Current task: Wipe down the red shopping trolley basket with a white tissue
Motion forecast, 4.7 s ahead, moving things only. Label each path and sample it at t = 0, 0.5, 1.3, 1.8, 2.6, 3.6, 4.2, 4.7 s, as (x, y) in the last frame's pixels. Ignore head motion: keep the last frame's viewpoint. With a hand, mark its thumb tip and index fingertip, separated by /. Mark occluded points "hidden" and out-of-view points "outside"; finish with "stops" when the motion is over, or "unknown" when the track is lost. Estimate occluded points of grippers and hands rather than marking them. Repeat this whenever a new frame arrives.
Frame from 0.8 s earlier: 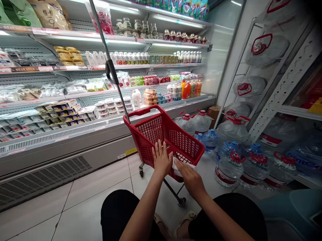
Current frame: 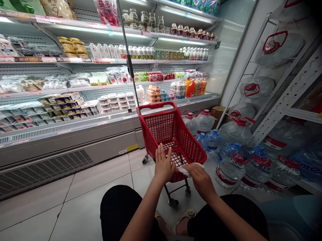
red shopping trolley: (169, 142) (171, 142) (175, 141) (178, 140) (181, 141) (185, 145) (183, 144) (181, 143)
white tissue: (186, 170) (191, 170) (177, 159) (176, 153) (192, 142) (203, 143) (210, 136) (181, 149)
left hand: (173, 161)/(171, 148) (161, 156)/(160, 144) (163, 154)/(159, 142) (163, 157)/(159, 146) (166, 160)/(157, 146) (177, 160)/(172, 145) (180, 160)/(175, 145) (172, 162)/(173, 148)
right hand: (193, 175)/(182, 166) (199, 173)/(186, 165) (187, 161)/(176, 155) (189, 154)/(178, 148) (203, 146)/(193, 138) (211, 150)/(202, 139) (222, 143)/(212, 132) (193, 154)/(183, 145)

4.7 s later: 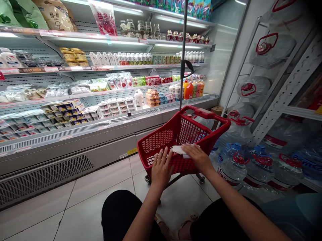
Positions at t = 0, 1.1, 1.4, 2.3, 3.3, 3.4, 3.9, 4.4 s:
red shopping trolley: (180, 145) (182, 140) (180, 140) (173, 138) (174, 136) (175, 136) (177, 142) (179, 143)
white tissue: (181, 151) (190, 143) (192, 139) (187, 158) (195, 160) (183, 159) (202, 165) (201, 168)
left hand: (171, 164)/(172, 150) (165, 170)/(163, 153) (169, 170)/(165, 154) (163, 164)/(162, 151) (172, 159)/(178, 147) (175, 159)/(180, 148) (176, 165)/(183, 154) (177, 161)/(184, 148)
right hand: (193, 155)/(182, 147) (200, 148)/(190, 139) (201, 142)/(191, 134) (197, 163)/(186, 151) (196, 165)/(188, 153) (190, 168)/(183, 155) (208, 170)/(199, 160) (206, 176)/(199, 161)

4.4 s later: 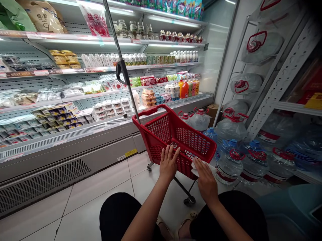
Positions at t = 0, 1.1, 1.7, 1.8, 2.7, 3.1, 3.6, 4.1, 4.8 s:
red shopping trolley: (175, 143) (173, 143) (175, 145) (176, 145) (182, 146) (182, 145) (177, 144) (175, 142) (168, 141)
white tissue: (197, 167) (199, 153) (197, 150) (198, 149) (206, 153) (177, 147) (209, 154) (182, 150) (191, 152)
left hand: (173, 161)/(180, 148) (168, 155)/(173, 142) (158, 149)/(162, 139) (162, 150)/(165, 140) (160, 152)/(165, 139) (164, 150)/(165, 137) (157, 153)/(163, 138) (165, 156)/(171, 140) (178, 163)/(184, 147)
right hand: (202, 175)/(194, 160) (202, 159)/(194, 146) (201, 156)/(192, 144) (201, 155)/(193, 143) (208, 159)/(200, 146) (171, 152)/(165, 140) (213, 159)/(207, 148) (183, 154)/(174, 144) (193, 157)/(185, 147)

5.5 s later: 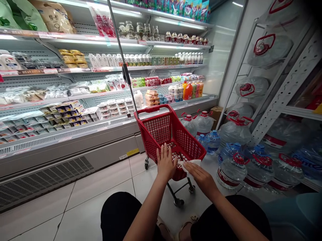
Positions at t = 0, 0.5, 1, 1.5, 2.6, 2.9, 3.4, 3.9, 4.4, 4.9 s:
red shopping trolley: (168, 143) (168, 140) (168, 142) (167, 146) (184, 148) (185, 147) (184, 147) (182, 147) (175, 146) (171, 144)
white tissue: (189, 165) (187, 163) (187, 163) (173, 159) (220, 138) (202, 147) (229, 134) (188, 150) (206, 135) (185, 142)
left hand: (175, 156)/(170, 146) (181, 165)/(177, 153) (167, 164)/(163, 151) (158, 164)/(152, 151) (160, 159)/(155, 147) (180, 163)/(176, 148) (180, 165)/(178, 150) (179, 165)/(176, 151) (175, 164)/(172, 150) (184, 166)/(179, 150)
right hand: (196, 173)/(184, 165) (187, 171)/(178, 163) (188, 168)/(180, 163) (180, 162)/(170, 157) (230, 147)/(219, 135) (201, 153)/(191, 145) (238, 139)/(227, 130) (188, 158)/(179, 148) (213, 143)/(203, 132) (188, 148)/(179, 140)

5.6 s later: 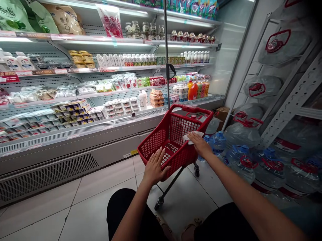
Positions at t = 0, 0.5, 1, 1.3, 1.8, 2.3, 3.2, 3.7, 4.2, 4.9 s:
red shopping trolley: (175, 142) (173, 141) (180, 141) (182, 140) (184, 141) (185, 147) (169, 145) (168, 147) (171, 148) (174, 146)
white tissue: (192, 137) (180, 159) (194, 152) (199, 161) (210, 158) (218, 167) (201, 163) (196, 158) (203, 149) (148, 142)
left hand: (170, 166)/(165, 150) (181, 167)/(172, 150) (170, 161)/(170, 148) (178, 161)/(176, 148) (197, 174)/(192, 157) (198, 176)/(199, 153) (189, 160)/(187, 146) (201, 168)/(197, 148) (169, 151)/(167, 139) (177, 151)/(170, 133)
right hand: (196, 143)/(186, 134) (178, 170)/(169, 162) (202, 155)/(192, 147) (208, 172)/(199, 158) (220, 166)/(210, 154) (225, 174)/(215, 162) (208, 167)/(198, 152) (200, 164)/(197, 151) (209, 159)/(205, 145) (154, 154)/(147, 145)

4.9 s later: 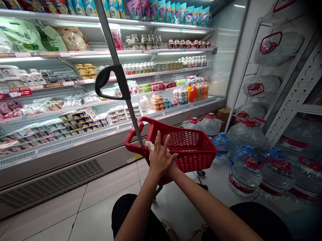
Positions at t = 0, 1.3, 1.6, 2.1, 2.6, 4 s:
red shopping trolley: (174, 149) (171, 151) (170, 150) (169, 149) (170, 149) (183, 149)
white tissue: (150, 146) (204, 153) (181, 154) (197, 156) (189, 165) (211, 169)
left hand: (177, 153)/(170, 136) (168, 158)/(166, 146) (169, 159)/(166, 147) (168, 158)/(162, 143) (173, 153)/(165, 142) (174, 156)/(175, 149)
right hand: (155, 157)/(149, 148) (211, 162)/(206, 152) (186, 162)/(181, 149) (204, 164)/(198, 155) (200, 176)/(191, 161) (226, 178)/(214, 163)

